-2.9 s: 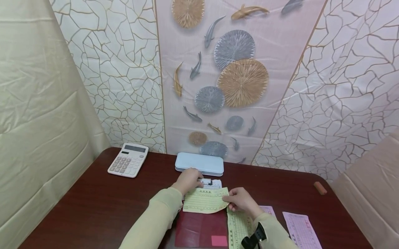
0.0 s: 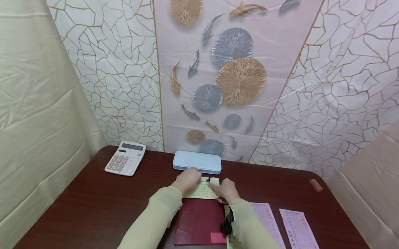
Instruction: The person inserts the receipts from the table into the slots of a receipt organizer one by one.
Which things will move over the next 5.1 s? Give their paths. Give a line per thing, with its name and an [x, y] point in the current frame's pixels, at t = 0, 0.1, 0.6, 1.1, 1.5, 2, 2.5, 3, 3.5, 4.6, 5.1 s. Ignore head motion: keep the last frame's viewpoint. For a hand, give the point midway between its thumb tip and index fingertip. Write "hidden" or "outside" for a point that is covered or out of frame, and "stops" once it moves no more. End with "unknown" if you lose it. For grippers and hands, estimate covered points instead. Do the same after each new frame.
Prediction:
yellow receipt: [233, 241] [233, 241] [233, 241] [233, 241] [233, 241] [233, 241] [240, 231] [240, 229] [240, 230] [224, 204] [214, 199]
right hand: [216, 189] [216, 189] [217, 190] [221, 191] [226, 193] [234, 202] [237, 210] [238, 210] [240, 205] [243, 198] [232, 197]

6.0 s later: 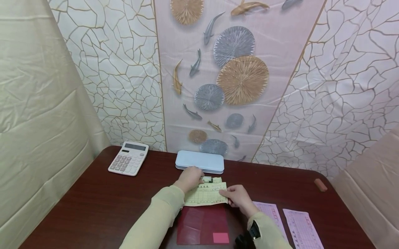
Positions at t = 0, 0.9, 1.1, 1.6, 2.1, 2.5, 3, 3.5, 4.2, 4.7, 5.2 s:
right hand: [225, 194] [223, 193] [223, 192] [222, 191] [221, 190] [219, 189] [220, 190] [223, 191] [231, 191] [242, 193] [256, 200]

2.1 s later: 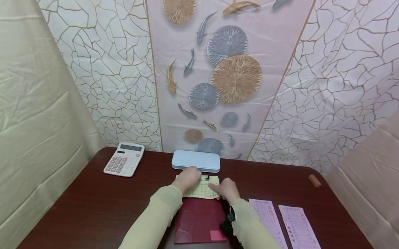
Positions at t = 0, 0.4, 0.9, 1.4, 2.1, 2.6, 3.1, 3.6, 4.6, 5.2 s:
pink receipt: [267, 221] [267, 221] [267, 221] [267, 221] [267, 221] [267, 221] [267, 221] [270, 227] [265, 227] [255, 222]
right hand: [217, 188] [216, 188] [217, 189] [219, 189] [227, 189] [238, 191] [252, 197] [263, 201] [263, 202] [263, 198]

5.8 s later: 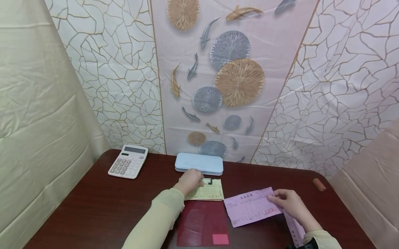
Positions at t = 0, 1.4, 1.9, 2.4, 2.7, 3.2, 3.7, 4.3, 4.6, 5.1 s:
pink receipt: [252, 207] [214, 200] [206, 196] [204, 197] [203, 197] [203, 197] [204, 193] stops
right hand: [272, 197] [234, 195] [225, 195] [223, 194] [223, 194] [221, 193] stops

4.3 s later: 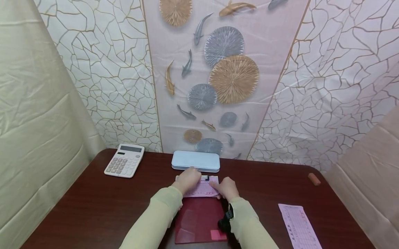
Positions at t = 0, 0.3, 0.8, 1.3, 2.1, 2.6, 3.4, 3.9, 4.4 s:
pink receipt: [300, 227] [300, 227] [300, 227] [300, 227] [300, 227] [300, 227] [295, 226] [291, 225] [285, 227]
right hand: [217, 187] [217, 187] [219, 188] [227, 186] [251, 192] [274, 198] [289, 210] stops

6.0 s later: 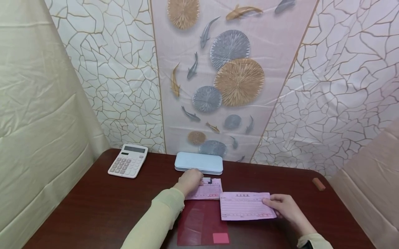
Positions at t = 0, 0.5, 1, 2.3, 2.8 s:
pink receipt: [247, 206] [231, 203] [217, 200] [204, 196] [203, 196]
right hand: [266, 200] [250, 198] [237, 195] [222, 190] [221, 189]

